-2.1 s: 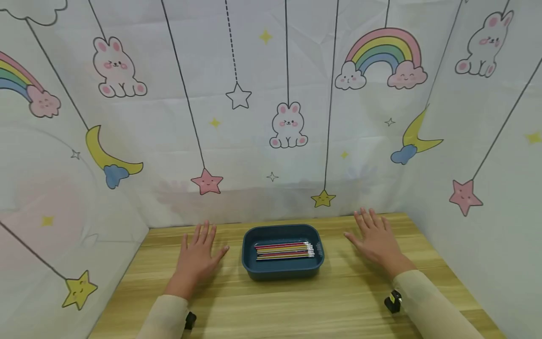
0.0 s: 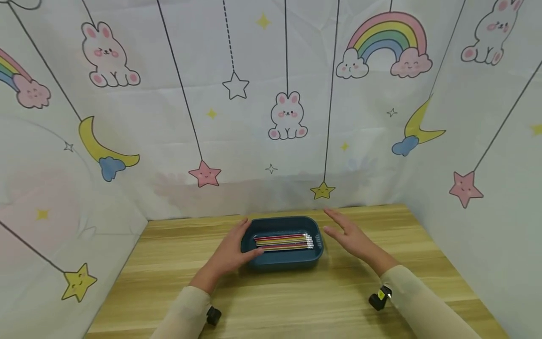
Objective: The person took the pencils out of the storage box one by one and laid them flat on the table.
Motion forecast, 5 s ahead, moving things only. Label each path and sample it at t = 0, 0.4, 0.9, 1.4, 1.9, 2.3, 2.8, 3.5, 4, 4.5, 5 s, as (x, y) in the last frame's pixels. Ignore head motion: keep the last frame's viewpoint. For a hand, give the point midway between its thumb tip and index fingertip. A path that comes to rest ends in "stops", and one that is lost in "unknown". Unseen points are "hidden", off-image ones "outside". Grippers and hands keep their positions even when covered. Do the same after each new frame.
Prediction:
right hand: (319, 217) (314, 219) (311, 219) (295, 223) (281, 233) (276, 241) (271, 247) (270, 250) (270, 252) (271, 252) (271, 248)

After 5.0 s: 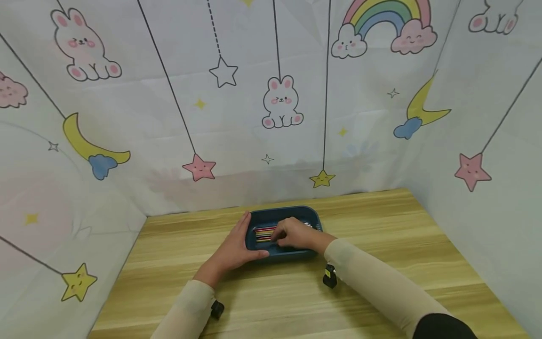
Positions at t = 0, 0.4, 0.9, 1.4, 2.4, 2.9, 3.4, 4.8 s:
dark blue pencil: (284, 239) (283, 234) (289, 223) (310, 215) (349, 203) (351, 204) (349, 211) (350, 212)
right hand: (270, 241) (270, 234) (277, 225) (297, 215) (333, 204) (336, 204) (334, 211) (333, 211)

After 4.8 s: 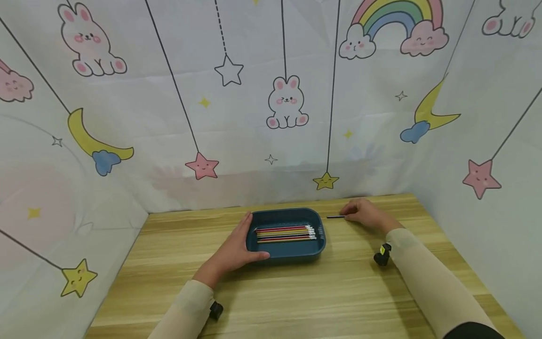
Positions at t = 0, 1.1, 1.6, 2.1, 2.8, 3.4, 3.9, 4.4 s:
right hand: (336, 214) (290, 219) (274, 231) (270, 236) (269, 241) (269, 244) (269, 245) (270, 238)

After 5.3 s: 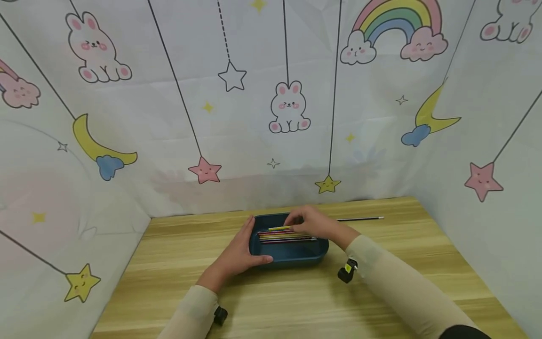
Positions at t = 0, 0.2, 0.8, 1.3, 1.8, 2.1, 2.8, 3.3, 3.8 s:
yellow pencil: (296, 226) (303, 223) (329, 212) (343, 211) (354, 208) (357, 210) (358, 220) stops
right hand: (282, 227) (289, 224) (314, 213) (328, 212) (338, 209) (342, 210) (342, 219) stops

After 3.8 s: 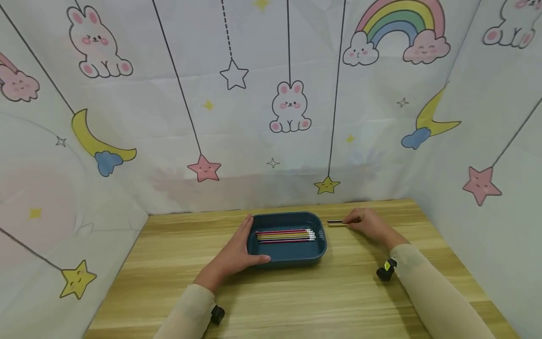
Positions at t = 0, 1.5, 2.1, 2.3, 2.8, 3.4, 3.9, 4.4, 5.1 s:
right hand: (338, 223) (334, 218) (304, 221) (294, 224) (278, 233) (274, 241) stops

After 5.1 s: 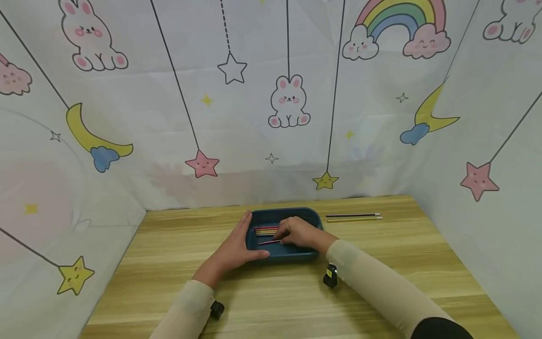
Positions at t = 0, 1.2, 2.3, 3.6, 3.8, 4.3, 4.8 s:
red pencil: (285, 240) (286, 231) (312, 218) (356, 217) (357, 218) (357, 223) (356, 224)
right hand: (272, 240) (272, 233) (300, 219) (342, 219) stops

